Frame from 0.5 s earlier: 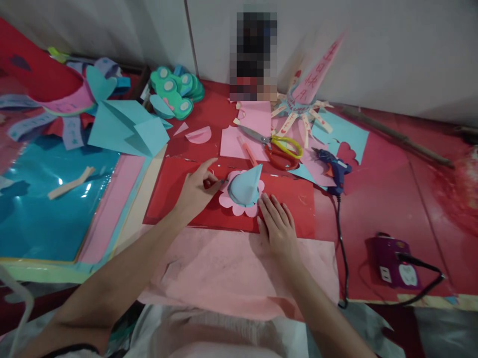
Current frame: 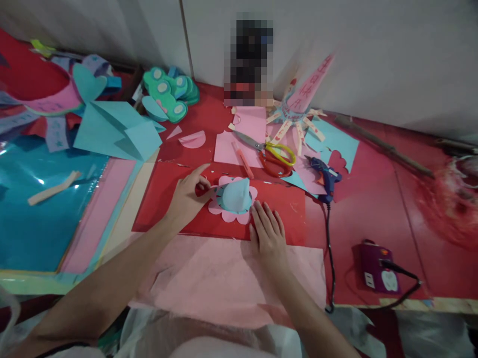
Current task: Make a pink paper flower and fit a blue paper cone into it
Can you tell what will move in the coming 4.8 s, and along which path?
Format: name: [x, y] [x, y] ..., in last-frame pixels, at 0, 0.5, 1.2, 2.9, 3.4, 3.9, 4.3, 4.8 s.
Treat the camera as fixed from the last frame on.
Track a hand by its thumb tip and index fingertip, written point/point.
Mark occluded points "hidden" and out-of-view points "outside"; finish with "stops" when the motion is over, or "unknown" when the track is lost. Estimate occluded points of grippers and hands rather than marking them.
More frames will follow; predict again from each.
dark blue hot glue gun: [326, 177] [326, 177] [326, 177] [356, 167] [384, 172] [427, 179] [336, 197] [304, 198]
left hand: [214, 188]/[210, 165] [229, 204]/[228, 172] [233, 214]/[235, 180] [235, 213]/[232, 174] [235, 213]/[230, 175] [237, 208]/[233, 172] [223, 196]/[229, 169] [249, 184]/[252, 176]
right hand: [254, 225]/[252, 205] [253, 227]/[251, 207] [253, 226]/[250, 207] [350, 189]/[342, 191] unknown

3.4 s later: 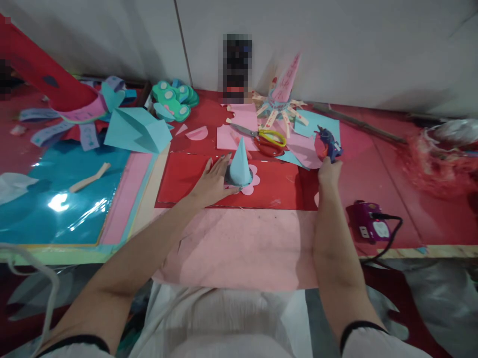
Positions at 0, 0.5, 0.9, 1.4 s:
dark blue hot glue gun: [359, 138] [389, 134] [319, 158] [295, 168]
left hand: [239, 188]/[231, 157] [240, 180]/[234, 151] [227, 157]/[230, 138] [246, 146]/[249, 145]

